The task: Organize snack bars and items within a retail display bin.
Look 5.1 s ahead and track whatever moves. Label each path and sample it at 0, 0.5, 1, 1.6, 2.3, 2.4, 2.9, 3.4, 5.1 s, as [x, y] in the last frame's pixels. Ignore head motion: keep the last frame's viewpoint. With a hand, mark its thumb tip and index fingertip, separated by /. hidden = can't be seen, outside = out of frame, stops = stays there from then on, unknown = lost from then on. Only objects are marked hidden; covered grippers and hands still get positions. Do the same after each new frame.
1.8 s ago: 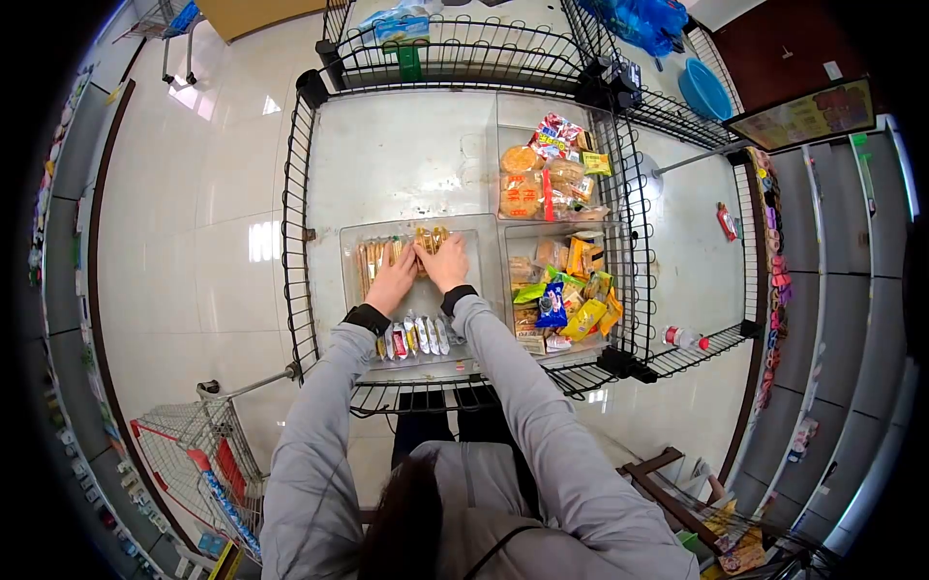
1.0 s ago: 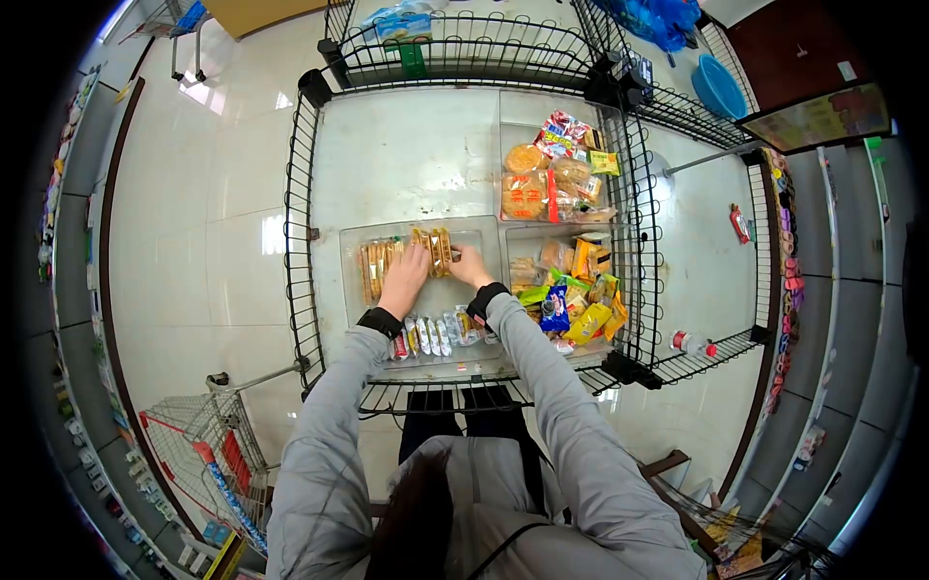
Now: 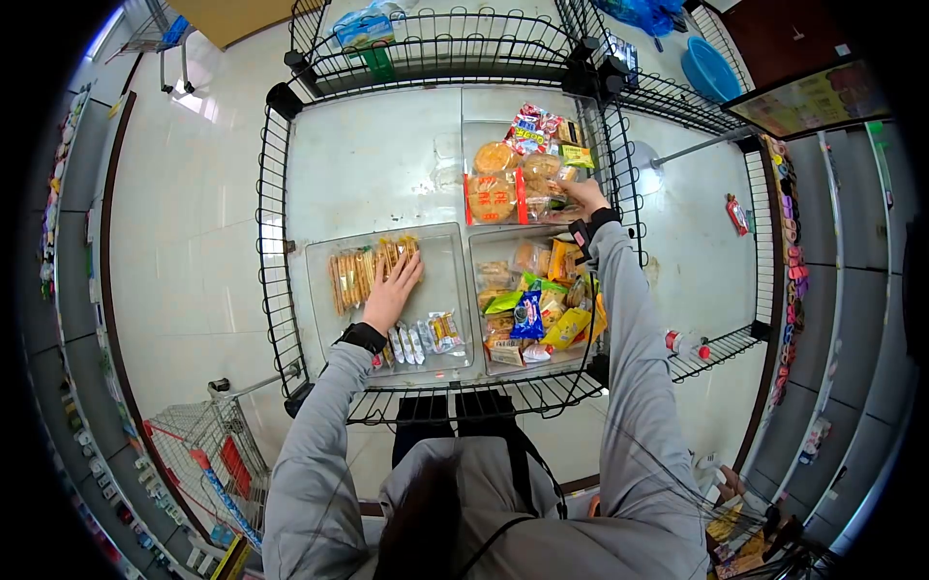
clear-wrapped biscuit pack with white label: [553, 181] [544, 220] [423, 248] [422, 254] [421, 250] [419, 250] hidden hidden hidden
yellow-green cracker pack: hidden hidden [560, 194] [560, 194] [562, 186] [559, 187] [550, 176] [556, 235] [435, 268]
left hand: [403, 286]/[422, 258] [404, 286]/[422, 259] [403, 286]/[417, 260] [419, 292]/[433, 274] [423, 277]/[430, 262] [423, 278]/[430, 262] [423, 278]/[432, 262] stops
right hand: [562, 177]/[569, 184] [558, 220]/[566, 203] [426, 247]/[427, 248] [421, 243]/[432, 237] [559, 182]/[568, 184] [552, 185]/[560, 187] [564, 166]/[573, 168] [569, 259]/[578, 257] [508, 241]/[513, 238]

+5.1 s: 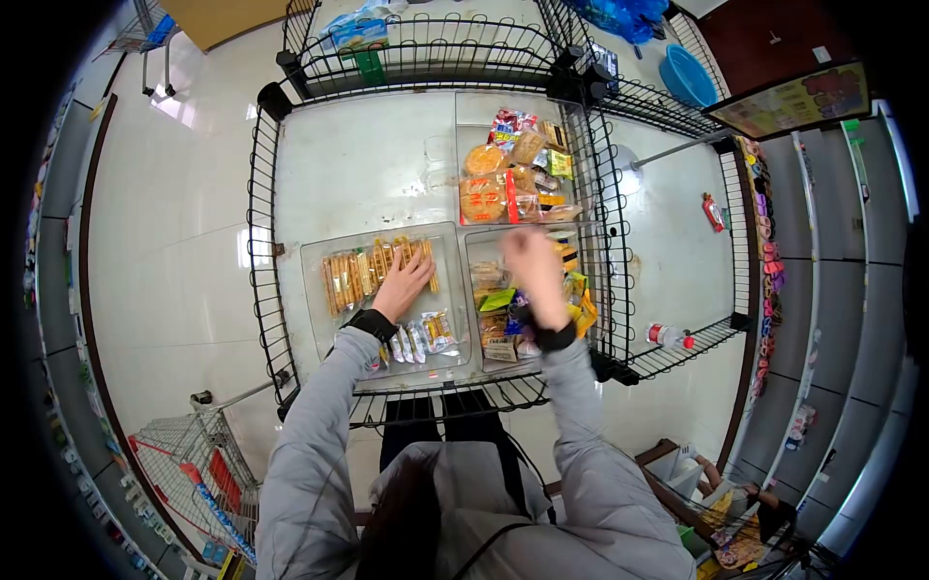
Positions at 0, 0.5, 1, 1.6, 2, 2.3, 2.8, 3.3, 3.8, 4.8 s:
clear-wrapped orange cracker pack: hidden [543, 184] [551, 174] [449, 278] [435, 244] [433, 248] [438, 257] stops
white and gold snack packet: hidden hidden hidden [548, 174] [548, 174] [548, 174] [548, 174] [548, 174] [540, 171] [446, 320]
right hand: [508, 237]/[510, 235] [540, 184]/[542, 185] [557, 166]/[560, 173] [461, 281]/[479, 263] [434, 250]/[442, 243] [431, 252]/[439, 236] [437, 247]/[442, 238] [561, 175]/[566, 172] [547, 162]/[550, 163] [450, 320]/[459, 297]

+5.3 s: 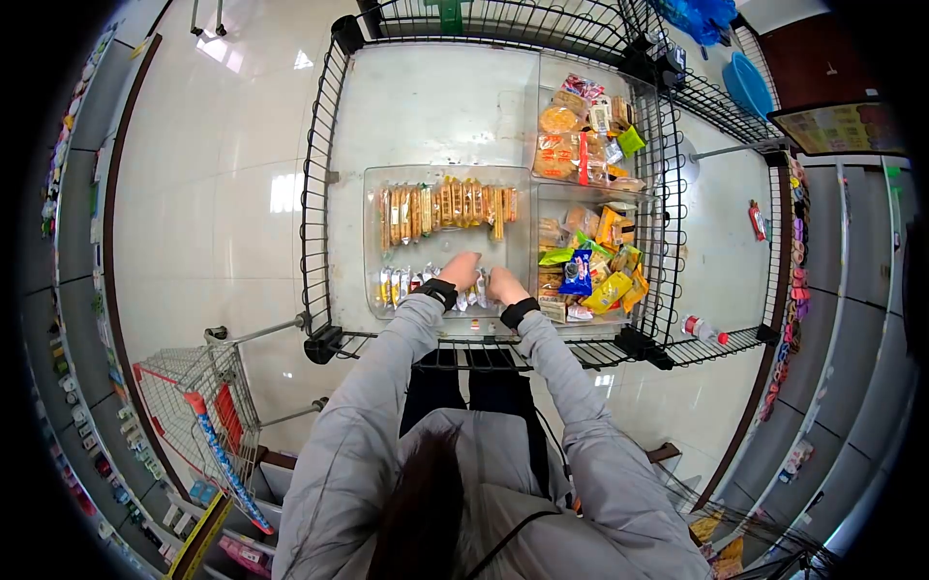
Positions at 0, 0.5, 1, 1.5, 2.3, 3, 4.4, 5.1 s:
white and brown snack packet: hidden [616, 151] [616, 151] [616, 151] [607, 143] [638, 172] [492, 283] hidden
left hand: [478, 269]/[479, 260] [489, 269]/[468, 273] [479, 262]/[460, 273] [489, 281]/[487, 268] [487, 282]/[491, 272] [484, 283]/[489, 274] [492, 282]/[487, 264] [502, 279]/[498, 260]
right hand: [486, 286]/[490, 281] [486, 283]/[490, 278] [487, 285]/[490, 281] [488, 285]/[488, 280] [597, 141]/[608, 143] [648, 183]/[657, 164] [484, 273]/[487, 269] [413, 271]/[415, 265]

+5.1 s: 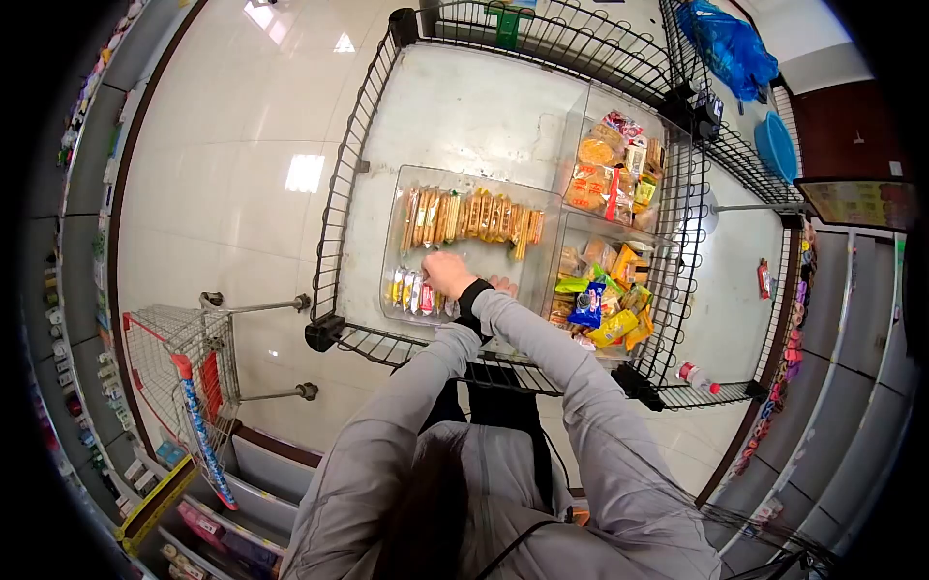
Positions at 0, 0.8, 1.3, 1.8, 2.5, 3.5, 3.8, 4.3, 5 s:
red and white snack packet: [428, 294] [680, 204] [658, 184] hidden hidden [657, 179] hidden hidden hidden
white and yellow snack packet: hidden hidden hidden hidden hidden [674, 173] [617, 236] [583, 296] [497, 304]
left hand: [516, 299]/[516, 279] [489, 314]/[493, 295] [492, 315]/[496, 293] [493, 315]/[498, 292] [493, 314]/[497, 293] [490, 314]/[494, 293] [488, 310]/[491, 293] [490, 308]/[492, 293] [484, 295]/[482, 293]
right hand: [430, 276]/[432, 270] [692, 193]/[696, 192] [668, 182]/[674, 177] [626, 161]/[630, 167] [637, 173]/[637, 165] [681, 181]/[689, 198] [636, 245]/[621, 251] [587, 312]/[576, 299] [495, 318]/[497, 319]

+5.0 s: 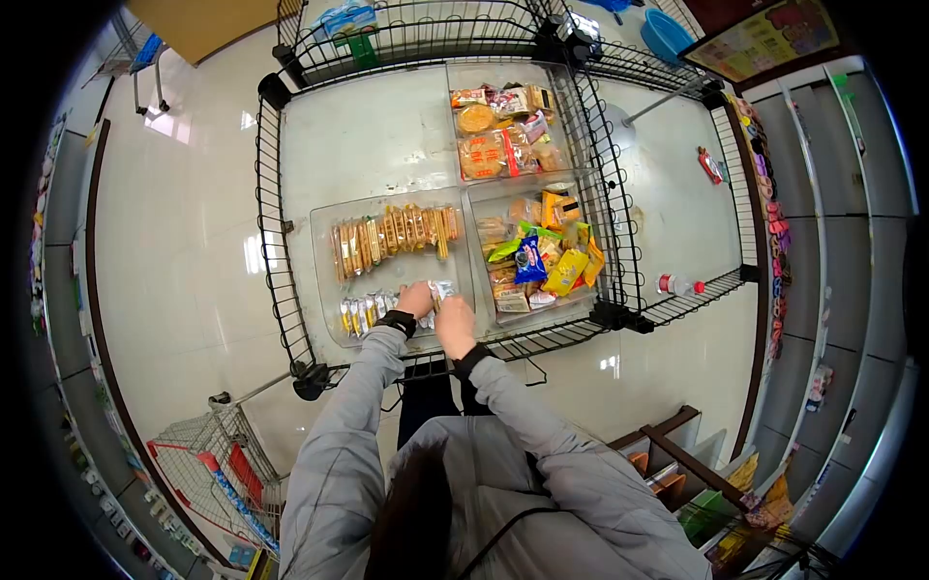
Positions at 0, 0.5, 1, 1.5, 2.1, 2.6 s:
yellow snack pouch: [566, 271] [566, 271] [566, 271] [566, 271] [502, 204] [490, 222]
left hand: [432, 293]/[431, 292] [440, 291]/[446, 283] [451, 312]/[451, 303] stops
right hand: [442, 309]/[445, 309] [442, 296]/[443, 297] [536, 291]/[537, 280] [588, 252]/[589, 247] [595, 217]/[600, 211] [556, 278]/[564, 272]

